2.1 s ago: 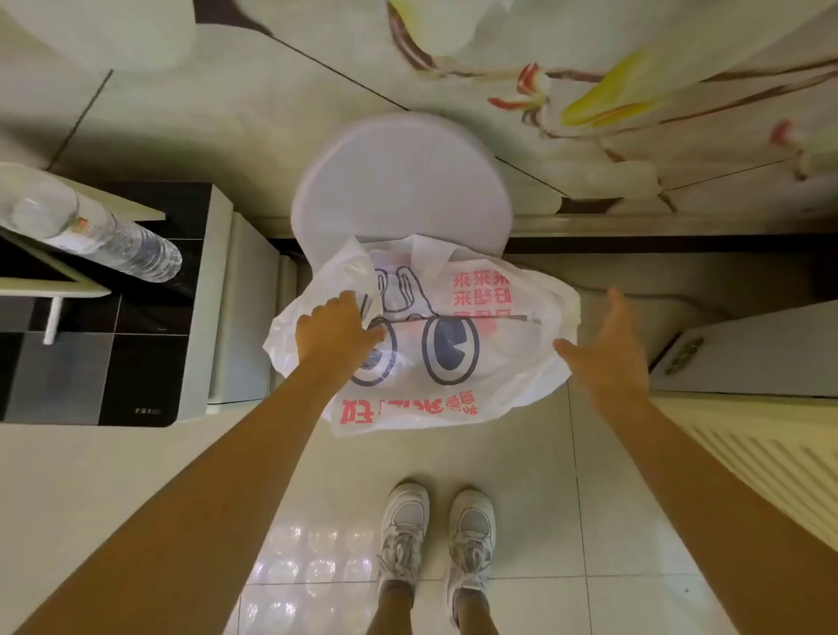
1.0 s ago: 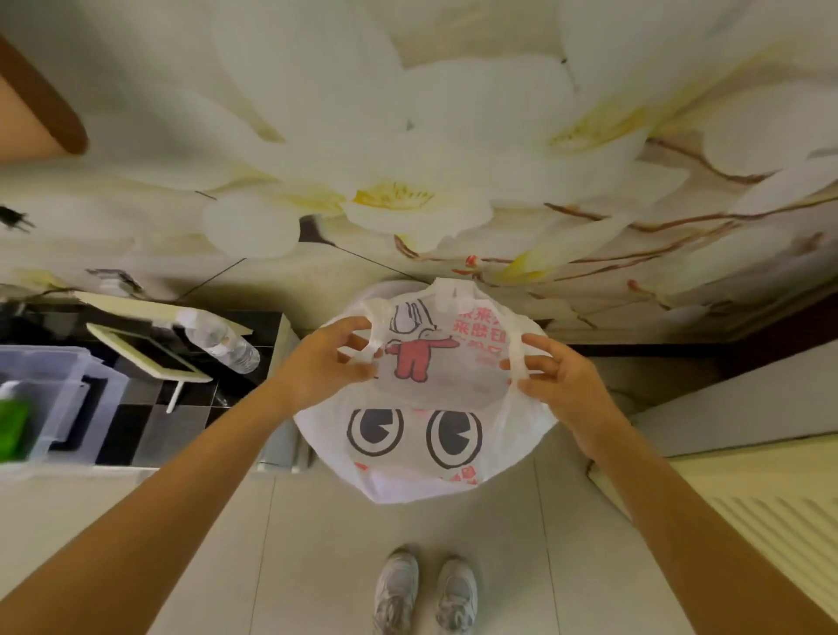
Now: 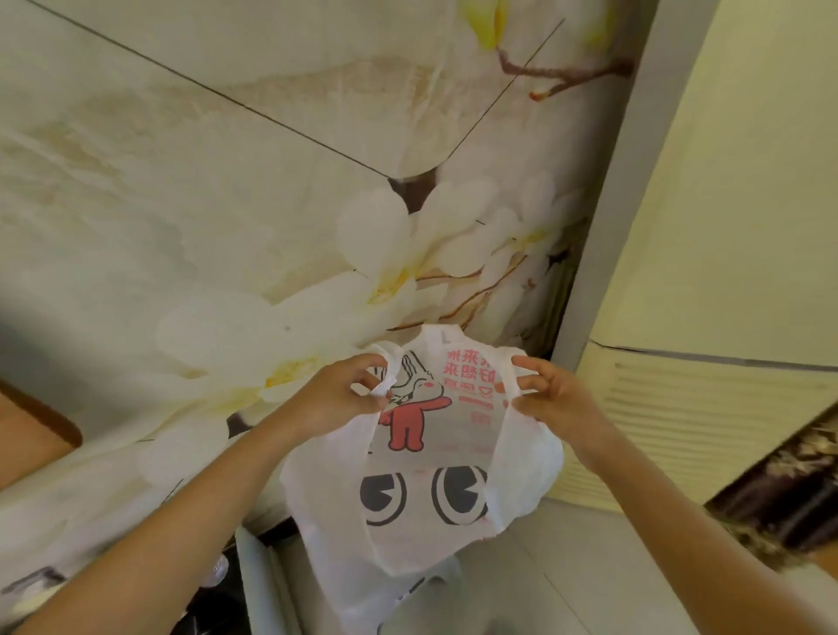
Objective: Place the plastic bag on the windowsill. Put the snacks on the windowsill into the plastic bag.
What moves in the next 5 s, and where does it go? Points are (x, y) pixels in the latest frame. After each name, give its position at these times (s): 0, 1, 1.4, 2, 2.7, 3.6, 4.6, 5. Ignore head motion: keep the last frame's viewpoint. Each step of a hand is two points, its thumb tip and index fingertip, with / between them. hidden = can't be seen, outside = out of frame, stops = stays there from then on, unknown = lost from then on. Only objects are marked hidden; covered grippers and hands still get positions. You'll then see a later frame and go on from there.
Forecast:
white printed plastic bag: (416, 461) outside outside outside outside outside outside outside
left hand: (390, 400)/(392, 367) outside outside outside outside outside outside outside
right hand: (515, 410)/(508, 368) outside unknown

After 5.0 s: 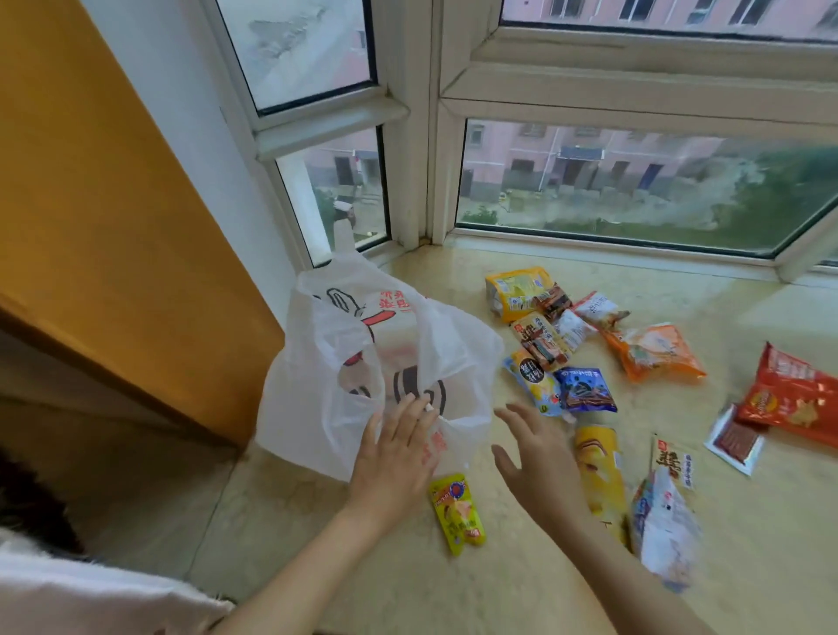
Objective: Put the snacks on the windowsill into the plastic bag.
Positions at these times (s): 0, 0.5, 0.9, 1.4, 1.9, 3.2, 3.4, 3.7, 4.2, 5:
small yellow-green snack packet: (457, 512) (450, 506) (445, 507) (410, 425) (390, 374) (398, 381) stops
yellow chip can: (601, 478) (601, 478) (601, 478) (601, 478) (601, 478) (630, 500) (631, 500) (633, 499) (589, 496) (337, 465)
white and blue Oishi snack bag: (665, 528) (665, 528) (665, 528) (665, 528) hidden (768, 561) (762, 574) (736, 575) (680, 535) (408, 499)
left hand: (434, 457)/(428, 419) (421, 488)/(415, 432) (408, 470)/(409, 432) (373, 496)/(373, 457) (380, 473)/(376, 447) (660, 512)/(629, 445) (661, 514)/(645, 447) (668, 517)/(656, 452) (610, 519)/(612, 454) (363, 479)/(347, 416)
right hand: (493, 454)/(495, 415) (446, 569)/(465, 518) (445, 550)/(448, 507) (389, 446)/(411, 420) (385, 388)/(401, 362) (687, 562)/(690, 511) (705, 612)/(709, 544) outside/(705, 536) (691, 577)/(690, 516) (390, 536)/(391, 470)

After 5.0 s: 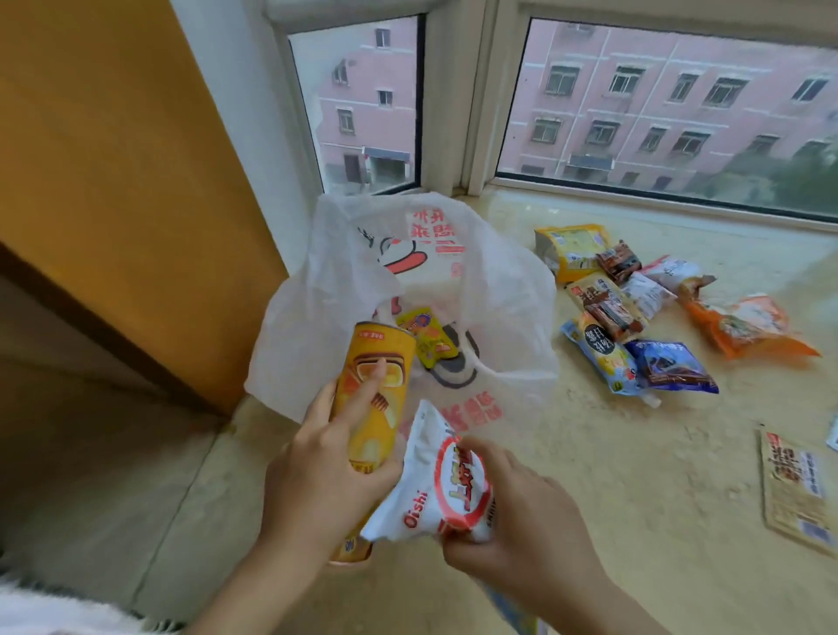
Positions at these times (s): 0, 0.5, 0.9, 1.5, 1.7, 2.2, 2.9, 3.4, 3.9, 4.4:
white printed plastic bag: (409, 314) (409, 314) (414, 350) stops
yellow chip can: (367, 432) (355, 349) (449, 326) (461, 302) (463, 293) (477, 276) stops
white and blue Oishi snack bag: (452, 491) (466, 348) (488, 363) (488, 363) (491, 358) (487, 355) (470, 342) stops
light blue and yellow jelly pouch: (606, 356) (606, 356) (606, 356) (606, 356) (606, 356) (606, 356) (606, 356) (606, 356) (594, 344) (593, 364)
left hand: (405, 454)/(386, 359) (387, 371)/(373, 272) (464, 367)/(473, 282) (472, 331)/(519, 301) (498, 348)/(509, 291) (497, 347)/(492, 289) (641, 372)/(644, 310) (674, 388)/(644, 354) (630, 369)/(609, 365) (623, 383)/(594, 335)
right hand: (445, 541)/(444, 444) (442, 351)/(476, 297) (486, 341)/(492, 279) (538, 296)/(495, 246) (544, 285)/(504, 233) (537, 286)/(508, 228) (654, 385)/(682, 311) (704, 420)/(719, 363) (642, 386)/(638, 364) (655, 398)/(661, 355)

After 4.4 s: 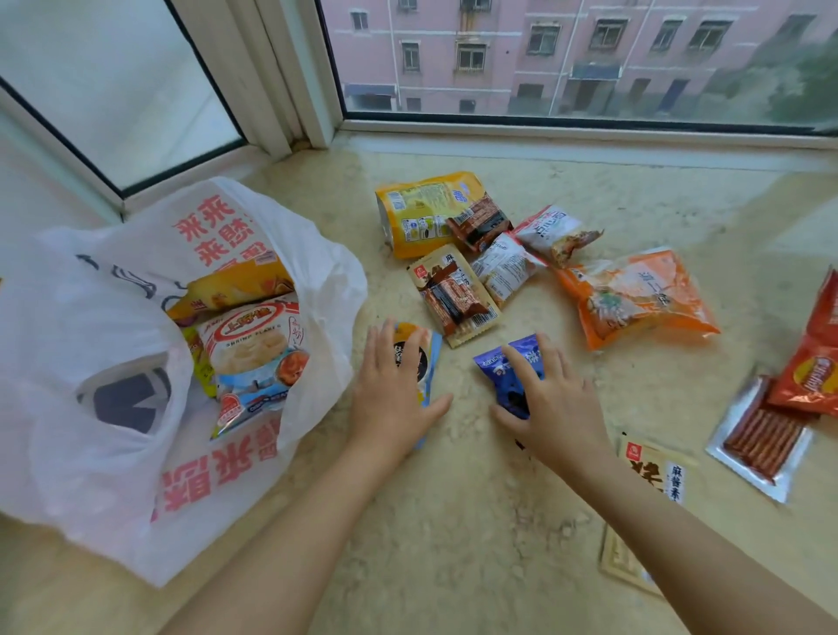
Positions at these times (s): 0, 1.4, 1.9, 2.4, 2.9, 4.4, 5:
light blue and yellow jelly pouch: (414, 369) (96, 343) (177, 319) (200, 336) (174, 360) stops
dark blue snack packet: (516, 373) (146, 351) (233, 302) (289, 322) (302, 336) stops
flat beige snack packet: (648, 511) (648, 511) (648, 511) (648, 511) (648, 511) (653, 505) (622, 447)
clear packet of red snack sticks: (763, 436) (763, 436) (763, 436) (763, 436) (763, 436) (772, 427) (739, 455)
left hand: (449, 391)/(420, 330) (155, 372)/(158, 274) (202, 327)/(202, 280) (249, 382)/(224, 316) (229, 382)/(224, 313) (693, 538)/(648, 463) (646, 474)/(614, 404)
right hand: (493, 406)/(507, 347) (55, 432)/(136, 331) (197, 317)/(237, 275) (253, 373)/(284, 333) (219, 430)/(284, 364) (711, 496)/(733, 449) (709, 465)/(769, 448)

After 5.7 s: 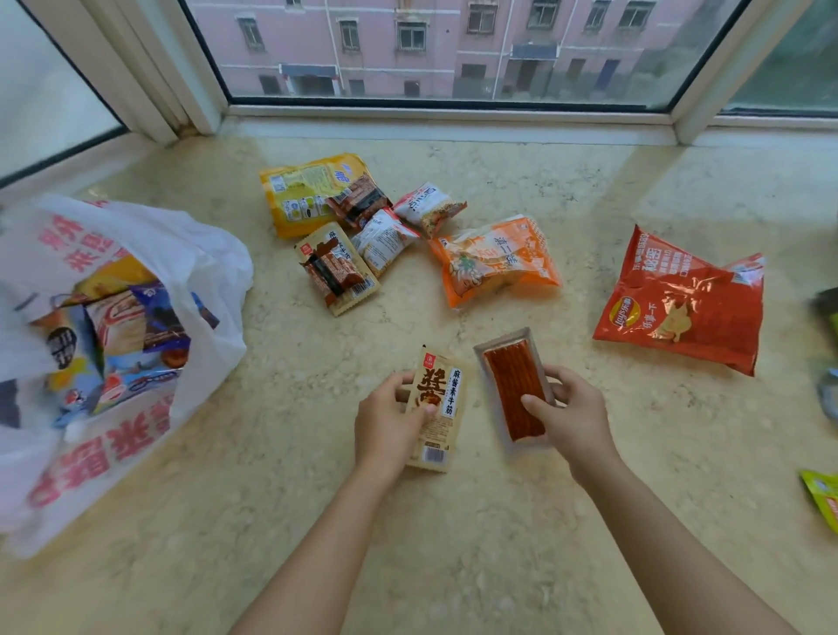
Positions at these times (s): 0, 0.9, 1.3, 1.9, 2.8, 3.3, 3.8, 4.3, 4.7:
flat beige snack packet: (435, 408) (10, 413) (81, 341) (106, 337) (91, 368) stops
clear packet of red snack sticks: (516, 389) (60, 423) (90, 324) (123, 314) (117, 301) stops
small dark brown snack packet: (335, 271) (335, 271) (335, 271) (335, 271) (340, 268) (343, 266) (327, 264) (289, 266) (97, 242)
small white snack packet: (382, 241) (382, 241) (382, 241) (382, 241) (382, 241) (378, 241) (385, 257) (379, 245) (248, 225)
left hand: (432, 404)/(426, 378) outside (55, 339)/(12, 298) (105, 341)/(110, 303) (350, 270)/(351, 249) (357, 269)/(320, 232) (338, 270)/(313, 237) (293, 259)/(281, 222) (75, 234)/(44, 185)
right hand: (526, 399)/(531, 366) (105, 423)/(97, 364) (107, 318)/(101, 277) (137, 349)/(148, 319) (395, 284)/(405, 253) (402, 286)/(382, 239) (402, 276)/(358, 245) (385, 270)/(366, 228) (247, 256)/(212, 190)

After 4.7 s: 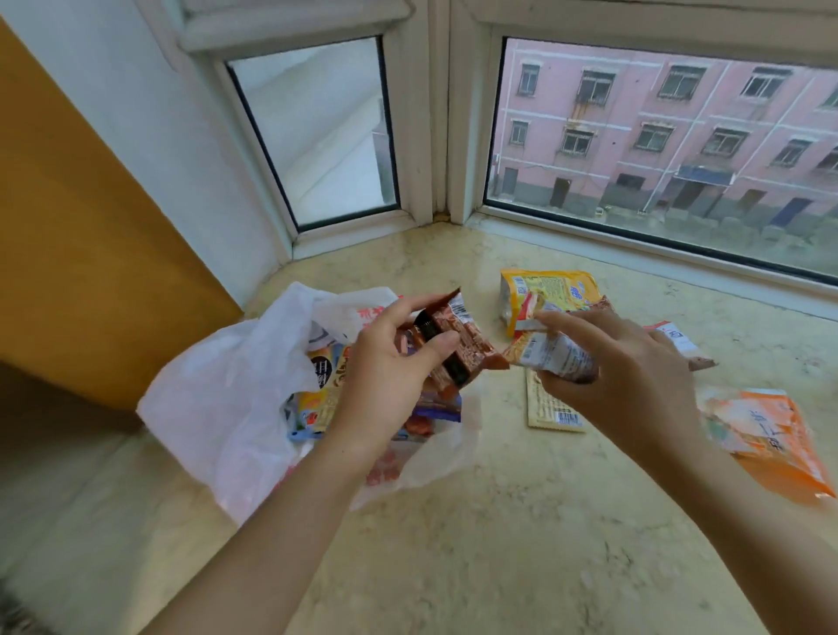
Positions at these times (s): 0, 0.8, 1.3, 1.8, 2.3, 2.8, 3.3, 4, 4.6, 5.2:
small dark brown snack packet: (454, 339) (335, 371) (334, 383) (334, 383) (334, 383) (334, 383) (334, 383) (334, 383) (334, 383) hidden
small white snack packet: (553, 347) (382, 384) (401, 384) stops
flat beige snack packet: (554, 399) (554, 399) (554, 399) (554, 399) (554, 399) (560, 378) (609, 422) (594, 438) (581, 432) (328, 403)
orange snack bag: (766, 439) (766, 439) (766, 439) (766, 439) (766, 439) (734, 433) (692, 499) (693, 511) (691, 489) (489, 405)
left hand: (452, 333)/(450, 292) (353, 401)/(354, 355) (375, 377)/(382, 344) (577, 388)/(567, 353) (615, 416)/(609, 378) (592, 405)/(573, 363) (634, 462)/(620, 406) (595, 471)/(590, 410) (581, 475)/(573, 405) (341, 440)/(327, 382)
right hand: (546, 376)/(544, 315) (398, 414)/(380, 370) (405, 415)/(418, 374) (635, 451)/(640, 404) (729, 482)/(725, 443) (691, 464)/(700, 410) (702, 523)/(711, 478) (656, 546)/(685, 476) (648, 533)/(673, 461) (431, 463)/(453, 379)

